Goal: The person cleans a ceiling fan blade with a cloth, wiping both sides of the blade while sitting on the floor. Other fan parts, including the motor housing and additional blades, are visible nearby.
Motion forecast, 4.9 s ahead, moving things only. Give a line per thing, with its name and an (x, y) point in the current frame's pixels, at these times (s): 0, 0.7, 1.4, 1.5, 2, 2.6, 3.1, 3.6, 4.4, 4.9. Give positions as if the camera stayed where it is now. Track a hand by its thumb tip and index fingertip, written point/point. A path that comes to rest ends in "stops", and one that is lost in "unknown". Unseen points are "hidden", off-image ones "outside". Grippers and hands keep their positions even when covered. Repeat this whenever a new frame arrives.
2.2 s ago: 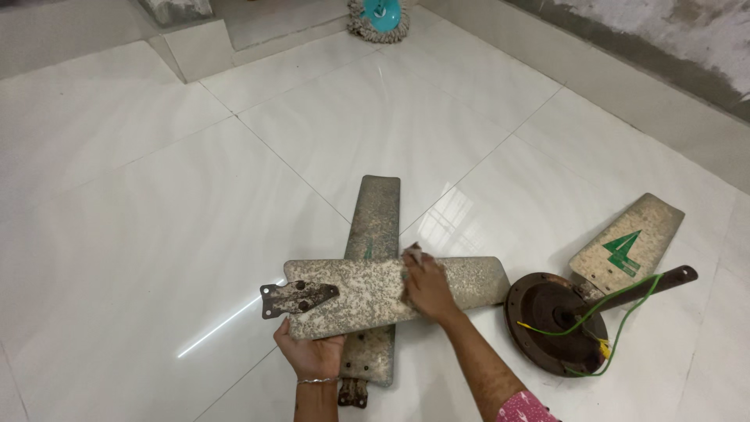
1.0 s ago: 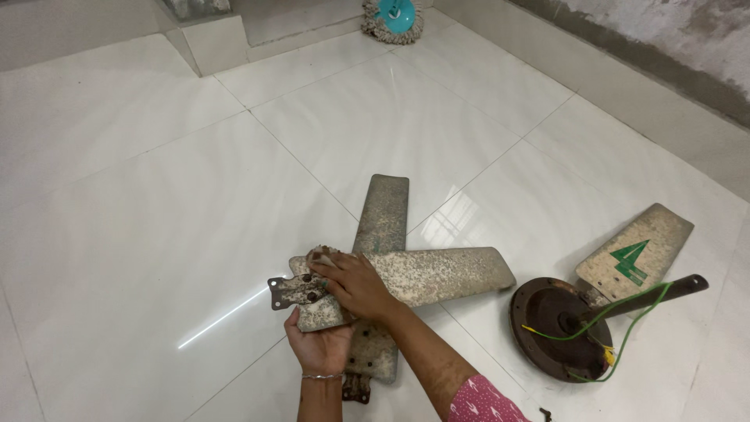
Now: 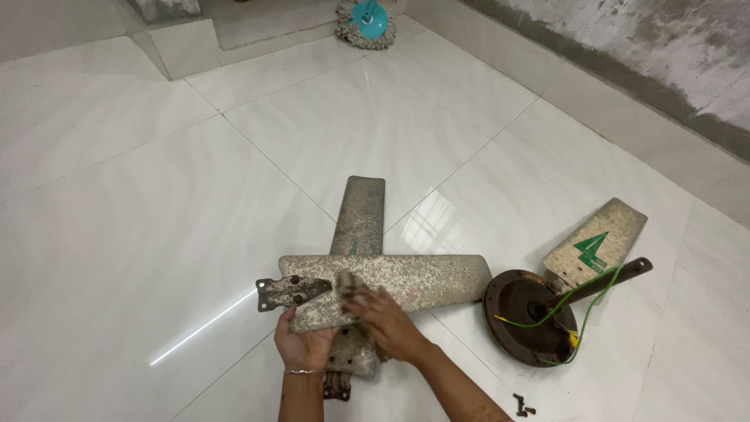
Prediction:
brown striped cleaning cloth: (349, 290) (330, 267) (322, 265) (309, 264) (404, 275) (365, 274) (423, 272) (419, 277) (392, 281) (459, 271)
left hand: (292, 305)/(309, 285) (292, 300)/(309, 281) (287, 295)/(314, 274) (288, 296)/(314, 274) (278, 299)/(304, 277) (272, 303)/(287, 281) (263, 301)/(284, 276) (253, 317)/(273, 287) (246, 326)/(274, 288) (258, 323)/(277, 290)
right hand: (367, 316)/(344, 302) (331, 282)/(339, 247) (336, 263)/(323, 253) (317, 263)/(305, 251) (407, 274)/(400, 260) (370, 285)/(364, 264) (416, 278)/(413, 264) (420, 277)/(416, 256) (398, 288)/(393, 262) (453, 269)/(466, 256)

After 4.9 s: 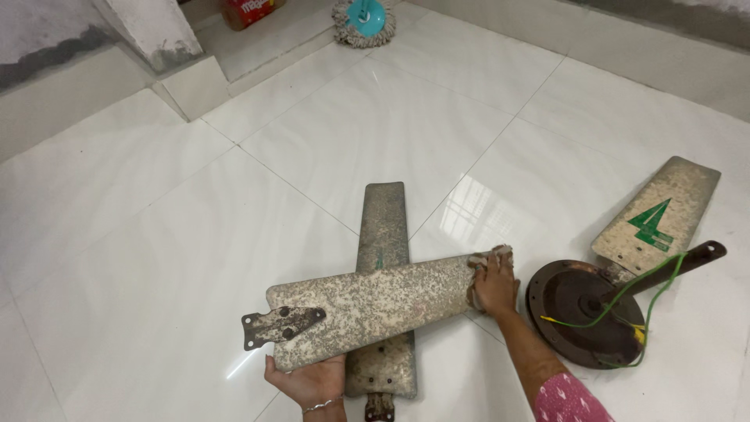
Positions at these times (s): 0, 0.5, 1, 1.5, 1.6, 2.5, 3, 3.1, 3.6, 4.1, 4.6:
brown striped cleaning cloth: (486, 268) (445, 298) (490, 293) (458, 280) (472, 276) (483, 272) (419, 278) (403, 283) (305, 289) (298, 316) (373, 299)
right hand: (479, 268)/(492, 252) (453, 306)/(441, 279) (481, 298)/(482, 281) (463, 297)/(456, 273) (477, 291)/(470, 264) (482, 273)/(479, 249) (421, 291)/(416, 264) (404, 293)/(400, 266) (307, 321)/(299, 295) (317, 347)/(296, 332) (366, 290)/(355, 268)

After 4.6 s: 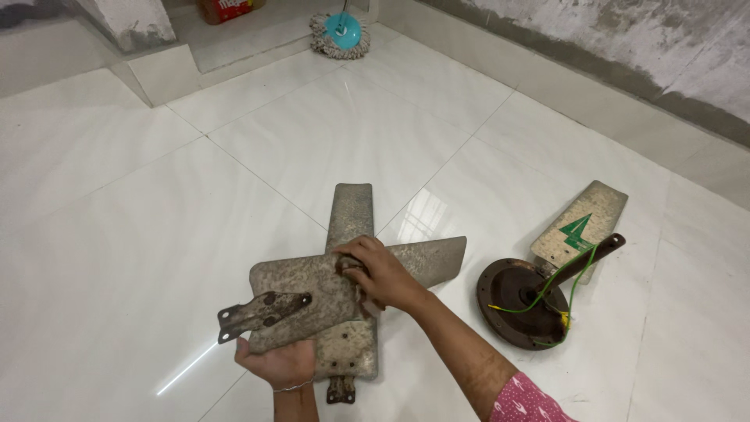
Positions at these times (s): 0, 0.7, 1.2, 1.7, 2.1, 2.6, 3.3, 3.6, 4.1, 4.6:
speckled beige fan blade with green logo: (352, 287) (349, 302) (352, 304) (350, 307) (357, 300) (364, 302) (362, 301) (362, 305) (368, 307) (369, 305)
brown striped cleaning cloth: (355, 281) (338, 323) (310, 291) (255, 333) (355, 281) (281, 321) (357, 285) (351, 293) (417, 277) (391, 285)
left hand: (238, 334)/(258, 294) (227, 339)/(255, 287) (235, 329)/(261, 283) (240, 325)/(260, 289) (238, 329)/(266, 285) (254, 322)/(272, 285) (250, 320)/(272, 282) (247, 325)/(270, 288) (255, 329)/(274, 293) (250, 337)/(271, 301)
right hand: (349, 272)/(339, 252) (341, 307)/(315, 285) (321, 301)/(307, 279) (263, 353)/(250, 322) (357, 290)/(350, 272) (295, 336)/(279, 310) (359, 301)/(356, 276) (358, 307)/(350, 282) (412, 288)/(417, 260) (393, 296)/(390, 266)

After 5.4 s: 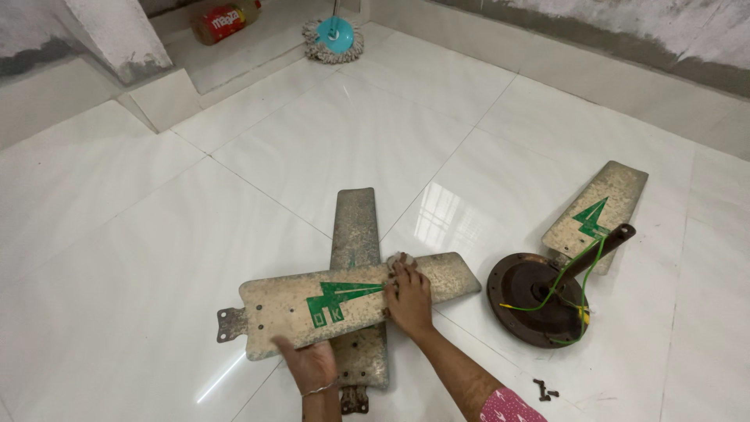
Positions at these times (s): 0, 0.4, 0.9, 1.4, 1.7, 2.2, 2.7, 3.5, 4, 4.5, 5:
brown striped cleaning cloth: (398, 272) (424, 260) (412, 276) (469, 267) (417, 277) (458, 258) (417, 276) (353, 284) (446, 258) (391, 285) (455, 280)
left hand: (273, 343)/(278, 310) (313, 324)/(302, 314) (315, 321)/(310, 313) stops
right hand: (389, 286)/(398, 265) (422, 270)/(423, 252) (418, 294)/(414, 274) (454, 279)/(465, 264) (413, 293)/(417, 274) (452, 270)/(454, 249) (422, 293)/(416, 270) (353, 311)/(348, 285) (438, 267)/(445, 249) (393, 306)/(390, 281) (439, 289)/(440, 267)

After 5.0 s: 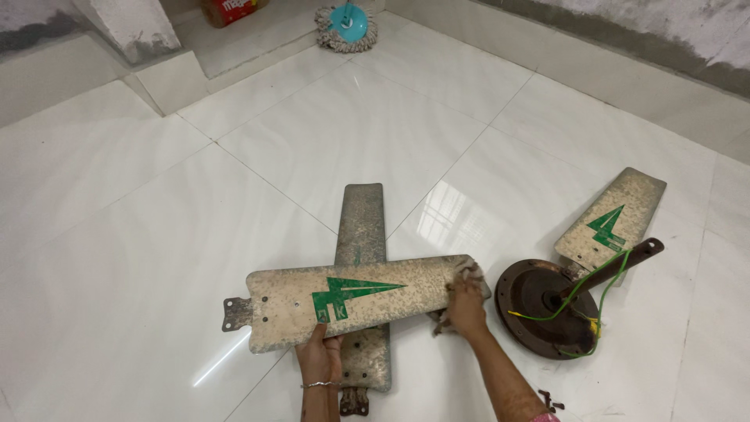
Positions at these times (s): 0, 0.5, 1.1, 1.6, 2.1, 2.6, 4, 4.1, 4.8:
brown striped cleaning cloth: (464, 284) (440, 267) (370, 266) (348, 282) (399, 266) (334, 287) (263, 320) (256, 305) (371, 262)
left hand: (322, 321)/(315, 309) (325, 319)/(316, 307) (324, 320)/(315, 307) (321, 320)/(310, 305) (321, 319)/(318, 308) (264, 332)/(293, 298) (254, 348)/(286, 308) (255, 348)/(297, 305) (253, 351)/(298, 302)
right hand: (447, 292)/(450, 270) (437, 284)/(433, 264) (371, 278)/(364, 267) (358, 307)/(349, 282) (396, 292)/(397, 278) (353, 306)/(340, 297) (298, 340)/(276, 332) (282, 324)/(262, 316) (380, 280)/(371, 267)

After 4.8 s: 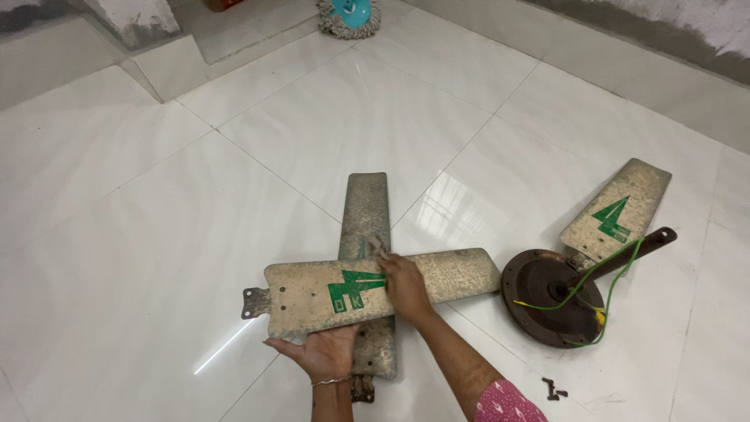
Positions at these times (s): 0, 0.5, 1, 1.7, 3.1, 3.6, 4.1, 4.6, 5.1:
speckled beige fan blade with green logo: (376, 288) (367, 289) (366, 291) (362, 290) (349, 290) (317, 294) (376, 288) (393, 314) (442, 371)
brown striped cleaning cloth: (380, 253) (372, 264) (428, 255) (481, 261) (483, 278) (436, 325) (424, 324) hidden hidden
left hand: (265, 343)/(307, 294) (303, 310)/(310, 288) (299, 312)/(309, 290) (307, 311)/(311, 294) (318, 310)/(295, 297) (305, 335)/(267, 331) (312, 325)/(303, 315) (285, 342)/(296, 316) (360, 297)/(372, 293)
right hand: (389, 272)/(380, 258) (387, 290)/(375, 274) (430, 277)/(422, 253) (467, 278)/(472, 258) (472, 298)/(475, 276) (439, 322)/(446, 292) (580, 295)/(593, 274) (534, 298)/(582, 272) (536, 326)/(576, 285)

